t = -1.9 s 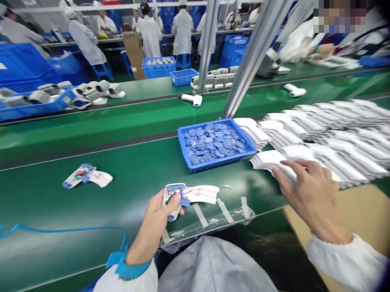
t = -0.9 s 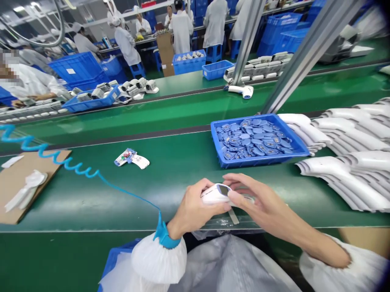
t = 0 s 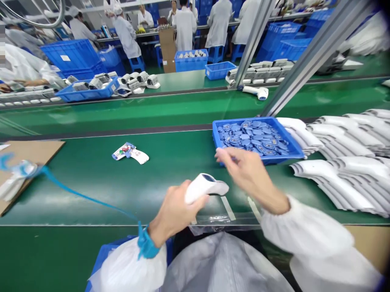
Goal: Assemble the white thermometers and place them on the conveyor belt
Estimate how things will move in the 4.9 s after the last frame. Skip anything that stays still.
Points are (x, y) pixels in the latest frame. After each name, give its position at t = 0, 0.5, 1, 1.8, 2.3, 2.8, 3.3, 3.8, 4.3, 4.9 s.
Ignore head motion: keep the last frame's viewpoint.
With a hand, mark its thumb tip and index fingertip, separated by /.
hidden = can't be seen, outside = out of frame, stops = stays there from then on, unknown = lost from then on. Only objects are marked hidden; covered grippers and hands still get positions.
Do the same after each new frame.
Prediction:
thermometer body with electronics: (206, 191) (185, 162) (221, 163) (227, 167) (221, 181) (209, 181) (207, 174) (203, 171) (202, 110) (202, 110)
white thermometer shell half: (203, 186) (186, 156) (221, 158) (227, 163) (221, 178) (210, 178) (208, 171) (204, 169) (202, 108) (202, 108)
small blue plastic cap: hidden hidden (223, 162) hidden hidden (216, 197) (216, 193) (217, 199) hidden hidden
thermometer body with electronics: (130, 152) (130, 152) (130, 152) (130, 152) (130, 152) (130, 152) (130, 152) (130, 152) (130, 152) (206, 180)
left hand: (204, 195)/(197, 194) (188, 171)/(181, 166) (208, 173)/(210, 170) (219, 175)/(218, 170) (205, 162)/(200, 181) (182, 153)/(185, 172) (187, 157)/(185, 169) (197, 171)/(190, 167) (133, 131)/(118, 129) (215, 188)/(209, 181)
right hand: (218, 151)/(218, 162) (234, 139)/(229, 135) (221, 164)/(211, 158) (225, 169)/(217, 168) (218, 188)/(221, 189) (201, 191)/(200, 192) (202, 189)/(199, 185) (205, 189)/(203, 185) (230, 190)/(226, 179) (217, 172)/(214, 179)

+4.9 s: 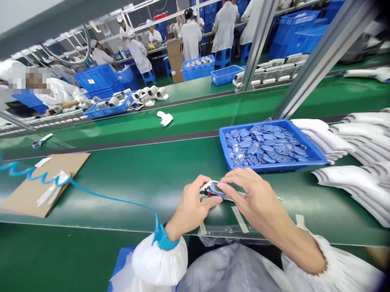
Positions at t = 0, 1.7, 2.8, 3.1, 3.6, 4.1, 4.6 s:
thermometer body with electronics: (213, 190) (231, 189) (223, 204) (221, 209) (221, 209) (193, 185) (212, 183)
white thermometer shell half: (341, 174) (297, 185) (233, 206) (216, 211) (215, 210) (190, 182) (210, 175)
left hand: (222, 198)/(216, 191) (225, 178)/(229, 183) (218, 204)/(220, 196) (228, 212)/(229, 205) (231, 212)/(225, 202) (187, 187)/(185, 179) (217, 174)/(213, 180)
right hand: (221, 183)/(220, 189) (300, 202)/(306, 189) (209, 171)/(220, 195) (214, 176)/(226, 200) (215, 180)/(220, 198) (240, 153)/(238, 152) (226, 164)/(220, 162)

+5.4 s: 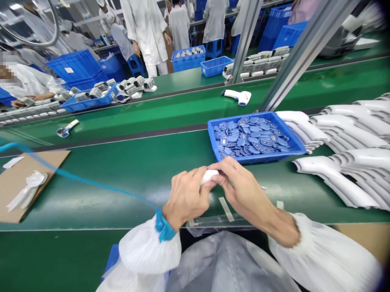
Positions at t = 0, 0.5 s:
thermometer body with electronics: (210, 178) (207, 196)
white thermometer shell half: (210, 174) (208, 192)
left hand: (212, 179)/(211, 176) (195, 173)/(191, 192)
right hand: (215, 173)/(208, 172) (209, 199)/(207, 194)

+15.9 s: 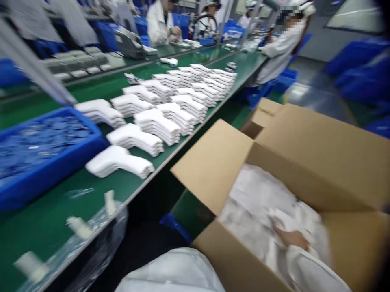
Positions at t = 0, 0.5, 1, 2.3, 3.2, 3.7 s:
stack of white shell halves: hidden hidden (132, 143) hidden (128, 120) (106, 137)

